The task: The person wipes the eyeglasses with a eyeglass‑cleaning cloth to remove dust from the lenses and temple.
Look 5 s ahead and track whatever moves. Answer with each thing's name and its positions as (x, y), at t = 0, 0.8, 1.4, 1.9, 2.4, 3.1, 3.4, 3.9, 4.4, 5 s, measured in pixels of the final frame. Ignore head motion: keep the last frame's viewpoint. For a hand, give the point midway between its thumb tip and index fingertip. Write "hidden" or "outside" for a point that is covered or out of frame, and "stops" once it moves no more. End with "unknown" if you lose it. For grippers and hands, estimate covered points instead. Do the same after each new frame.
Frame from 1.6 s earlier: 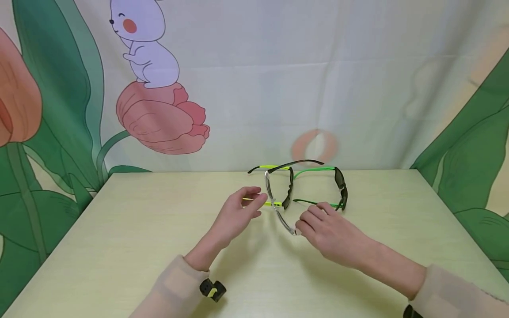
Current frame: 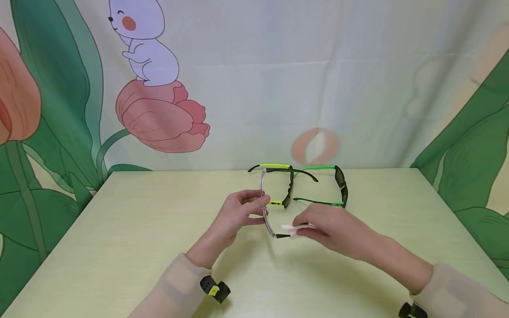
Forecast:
pale pink cleaning cloth: (296, 229) (300, 231) (289, 241) (283, 238) (291, 239) (305, 231) (307, 230) (297, 233) (284, 234) (282, 233)
right hand: (285, 224) (290, 223) (282, 232) (276, 231) (283, 230) (294, 223) (295, 222) (287, 224) (275, 225) (275, 226)

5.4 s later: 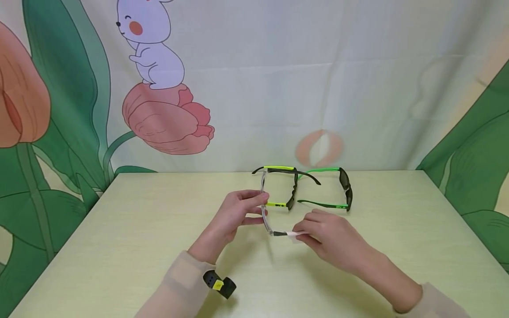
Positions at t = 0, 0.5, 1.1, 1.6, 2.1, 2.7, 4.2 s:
clear-framed sunglasses with black temples: (264, 204) (259, 204) (259, 203) (265, 205) (270, 206) (264, 206) (270, 216)
pale pink cleaning cloth: (295, 236) (307, 233) (310, 231) (300, 234) (293, 236) (300, 236) (324, 198)
left hand: (261, 191) (256, 191) (256, 192) (262, 193) (266, 193) (260, 193) (266, 203)
right hand: (286, 228) (295, 226) (298, 222) (289, 225) (283, 228) (290, 227) (310, 191)

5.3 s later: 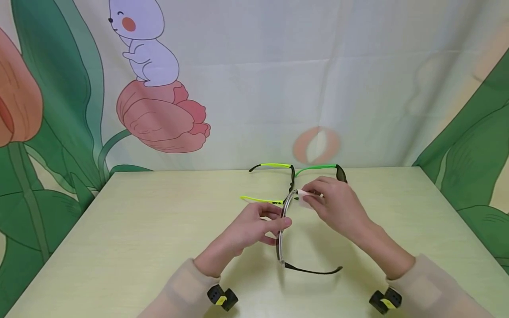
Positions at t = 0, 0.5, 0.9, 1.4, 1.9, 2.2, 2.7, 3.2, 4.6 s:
clear-framed sunglasses with black temples: (282, 224) (283, 224) (280, 222) (275, 217) (270, 212) (268, 212) (273, 216) (280, 220) (269, 211)
pale pink cleaning cloth: (304, 197) (304, 197) (307, 196) (316, 194) (323, 192) (323, 192) (315, 191) (306, 192) (318, 189)
left hand: (279, 211) (279, 211) (275, 209) (271, 203) (266, 197) (266, 198) (270, 201) (277, 205) (266, 197)
right hand: (292, 193) (291, 193) (294, 192) (302, 190) (306, 188) (307, 188) (300, 187) (291, 186) (303, 187)

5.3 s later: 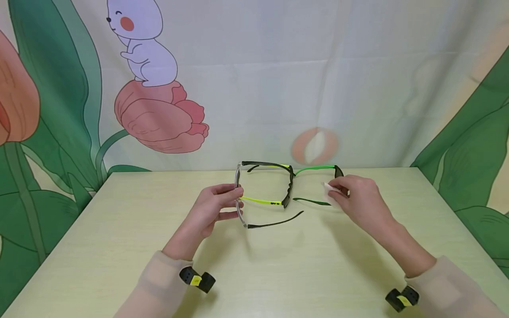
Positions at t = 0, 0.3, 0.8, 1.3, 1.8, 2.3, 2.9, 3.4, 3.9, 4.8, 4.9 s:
clear-framed sunglasses with black temples: (240, 194) (232, 195) (225, 195) (226, 195) (224, 191) stops
pale pink cleaning cloth: (330, 193) (332, 192) (334, 194) (330, 197) (330, 196) (331, 198) (329, 200) (329, 201) (327, 202) stops
left hand: (238, 186) (230, 186) (224, 187) (224, 187) (223, 183) (221, 179) (240, 176) (264, 195) (272, 198) (276, 195) (276, 194)

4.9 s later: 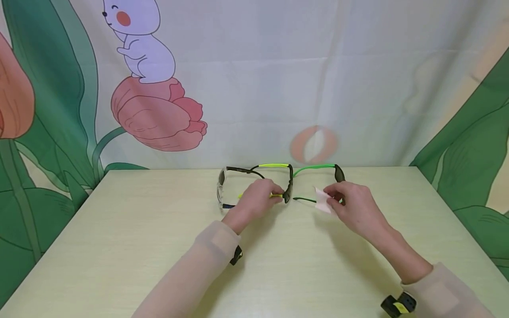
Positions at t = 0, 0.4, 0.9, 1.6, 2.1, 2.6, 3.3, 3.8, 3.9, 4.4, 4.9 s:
black sunglasses with neon yellow temples: (289, 183) (293, 178) (301, 172) (303, 181) (306, 187) (301, 186) stops
pale pink cleaning cloth: (323, 200) (321, 198) (312, 195) (305, 193) (310, 191) (298, 202) (307, 192) (306, 196) (304, 198) (296, 204) (303, 197)
left hand: (275, 193) (277, 189) (283, 189) (288, 202) (287, 207) (283, 208) (283, 209) (282, 209) stops
right hand: (313, 194) (311, 192) (303, 189) (298, 191) (300, 190) (290, 202) (297, 190) (296, 195) (294, 198) (289, 204) (294, 196)

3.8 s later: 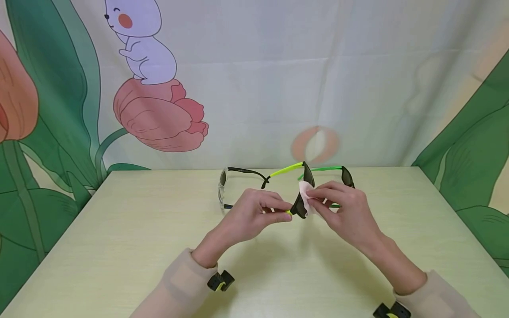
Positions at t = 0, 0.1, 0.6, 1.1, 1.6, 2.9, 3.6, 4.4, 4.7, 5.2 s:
black sunglasses with neon yellow temples: (304, 188) (302, 188) (300, 185) (302, 188) (300, 189) (308, 197) stops
pale pink cleaning cloth: (307, 196) (305, 198) (297, 204) (304, 197) (299, 204) (321, 185) (316, 189) (323, 185) (319, 188) (317, 189)
left hand: (283, 209) (282, 209) (281, 207) (280, 210) (279, 210) (279, 217) stops
right hand: (297, 195) (295, 198) (290, 204) (295, 197) (290, 203) (309, 182) (305, 188) (309, 182) (307, 187) (306, 190)

